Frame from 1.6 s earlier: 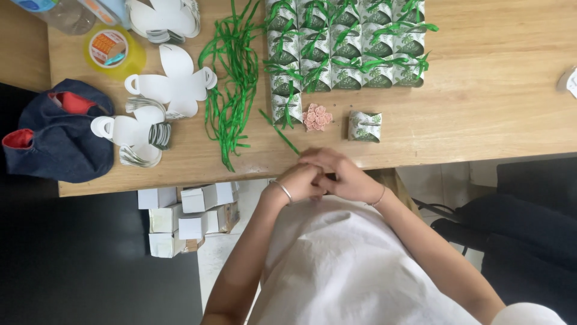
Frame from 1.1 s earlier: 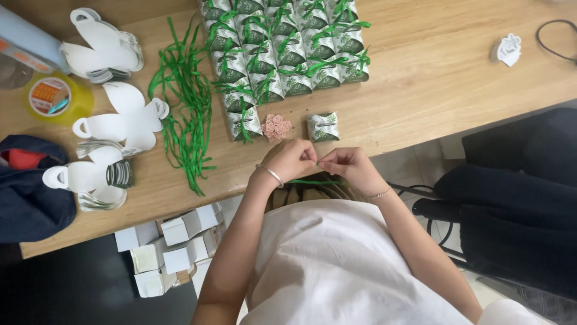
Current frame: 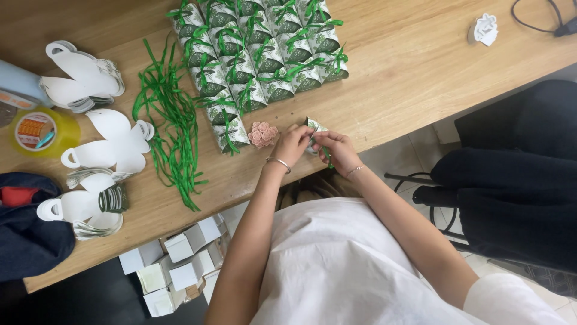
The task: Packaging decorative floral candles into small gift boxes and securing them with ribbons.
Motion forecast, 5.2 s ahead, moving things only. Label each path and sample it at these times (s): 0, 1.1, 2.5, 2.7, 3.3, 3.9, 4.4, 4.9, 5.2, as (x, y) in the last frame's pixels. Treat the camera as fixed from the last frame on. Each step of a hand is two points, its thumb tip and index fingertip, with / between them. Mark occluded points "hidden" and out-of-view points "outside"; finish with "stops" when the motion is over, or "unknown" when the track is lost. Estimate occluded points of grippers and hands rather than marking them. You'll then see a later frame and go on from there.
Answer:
green ribbon: (325, 152) (321, 154) (308, 122) (309, 123) (309, 111) (312, 116) (311, 115) (309, 116) (310, 122)
left hand: (307, 138)/(312, 132) (307, 132)/(307, 128) (272, 111)/(270, 103) (273, 111)/(272, 106) (313, 111)/(313, 105) (311, 118)/(308, 111) (303, 111)/(297, 104) (277, 109)/(267, 107) (258, 117)/(248, 115)
right hand: (320, 136)/(315, 136) (317, 144)/(310, 130) (343, 125)/(334, 116) (335, 114)/(326, 112) (314, 116)/(311, 118) (319, 119)/(317, 114) (319, 113)/(321, 116) (353, 117)/(347, 121) (366, 122)/(366, 127)

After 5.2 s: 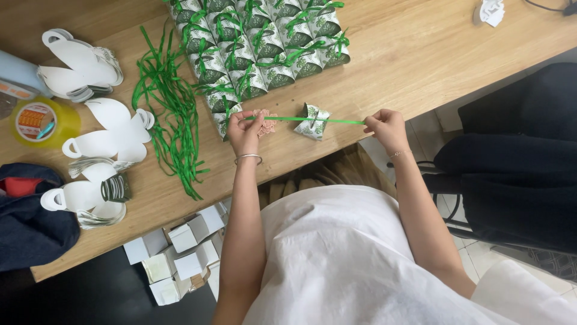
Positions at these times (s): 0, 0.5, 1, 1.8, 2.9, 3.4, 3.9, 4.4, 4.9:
green and white patterned gift box: (312, 122) (319, 121) (322, 130) stops
green ribbon: (312, 119) (317, 115) (320, 118) (321, 125) (322, 119) stops
left hand: (260, 114)/(250, 113) (265, 112)/(257, 116) (309, 125)/(301, 95) (308, 127)/(303, 127) (316, 120)/(318, 114) (318, 119)/(315, 114) (318, 120)/(315, 112) (320, 124)/(318, 110) (322, 121)/(317, 119)
right hand: (368, 118)/(368, 123) (373, 113)/(382, 116) (349, 127)/(355, 105) (341, 124)/(342, 122) (337, 116)/(331, 114) (341, 108)/(335, 108) (328, 118)/(326, 115) (327, 122)/(323, 117) (330, 113)/(328, 113)

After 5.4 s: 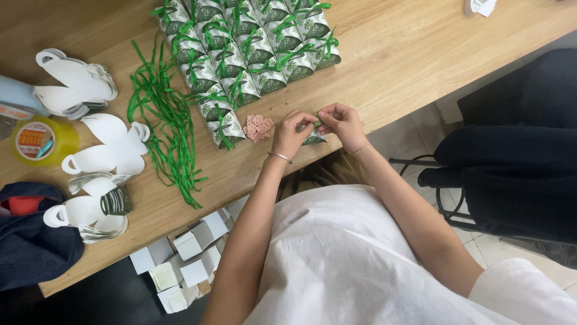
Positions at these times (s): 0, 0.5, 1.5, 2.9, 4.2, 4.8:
green and white patterned gift box: (314, 135) (314, 135) (314, 135) (314, 135) (287, 117) (247, 120)
green ribbon: (317, 124) (319, 120) (319, 116) (312, 125) (288, 118) (248, 120)
pink floral candle: (258, 127) (258, 127) (258, 127) (258, 127) (285, 152) (265, 157)
left hand: (313, 125)/(315, 120) (315, 124)/(313, 121) (322, 123)/(314, 118) (296, 124)/(290, 126) (287, 164)/(277, 142) (269, 167)/(256, 149)
right hand: (321, 113)/(320, 114) (322, 113)/(319, 113) (322, 113)/(322, 117) (335, 116)/(336, 122) (303, 115)/(300, 109) (261, 115)/(258, 111)

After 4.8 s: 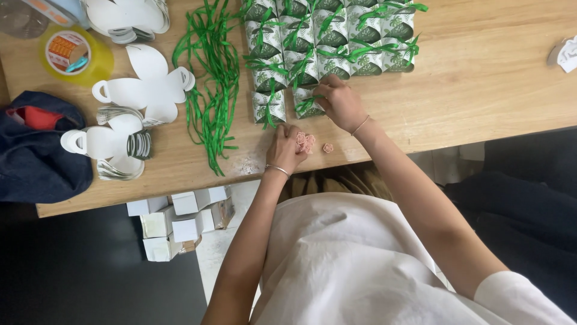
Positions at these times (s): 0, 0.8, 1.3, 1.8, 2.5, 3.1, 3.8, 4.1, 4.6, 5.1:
green and white patterned gift box: (308, 101) (305, 89) stops
green ribbon: (307, 102) (306, 85) stops
pink floral candle: (305, 143) (300, 137) (299, 133) (301, 132) (296, 131) (296, 131) (302, 126) (303, 125) (307, 127) hidden
small pink wax flower piece: (328, 148) (326, 140) (326, 137) (329, 135) (304, 131) hidden hidden hidden hidden hidden
left hand: (304, 154)/(297, 132) (306, 150)/(296, 129) (306, 145)/(289, 122) (297, 146)/(290, 129) (279, 152)/(277, 151) (277, 152)/(275, 154) (305, 136)/(297, 116) (305, 135)/(298, 117) (304, 128)/(299, 123) (331, 135)/(321, 130)
right hand: (317, 100)/(315, 95) (327, 141)/(331, 124) (325, 137)/(334, 128) (326, 141)/(330, 132) (301, 140)/(309, 130) (339, 110)/(343, 113) (313, 129)/(316, 127) (312, 129)/(314, 126) (327, 121)/(325, 118) (347, 140)/(357, 117)

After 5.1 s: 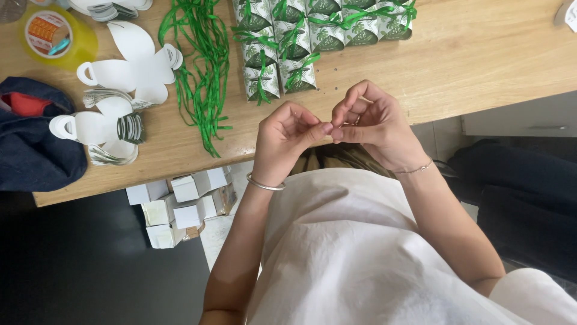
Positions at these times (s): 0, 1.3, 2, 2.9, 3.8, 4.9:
pink floral candle: hidden (299, 136) (297, 136) (396, 112) (554, 70) (563, 63)
left hand: (324, 127)/(313, 122) (301, 166)/(285, 123) (299, 152)/(283, 121) (369, 127)/(371, 86) (390, 125)/(389, 113) (346, 169)/(336, 157)
right hand: (339, 131)/(349, 107) (332, 145)/(331, 131) (310, 143)/(305, 123) (393, 131)/(407, 111) (534, 80)/(557, 81) (516, 89)/(555, 86)

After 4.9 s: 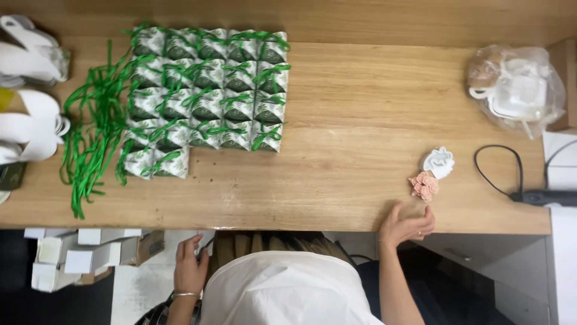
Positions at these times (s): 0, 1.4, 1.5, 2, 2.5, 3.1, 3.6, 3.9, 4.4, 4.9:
left hand: (206, 250)/(200, 236) outside outside (153, 302)/(148, 299) outside outside outside outside (193, 277)/(189, 272) outside
right hand: (395, 202)/(427, 208) (367, 204)/(376, 202) (368, 203)/(376, 203) (326, 201)/(330, 201) (180, 240)/(176, 239) (162, 240)/(158, 240) (186, 256)/(182, 254) (193, 266)/(188, 264) (269, 284)/(266, 278) outside

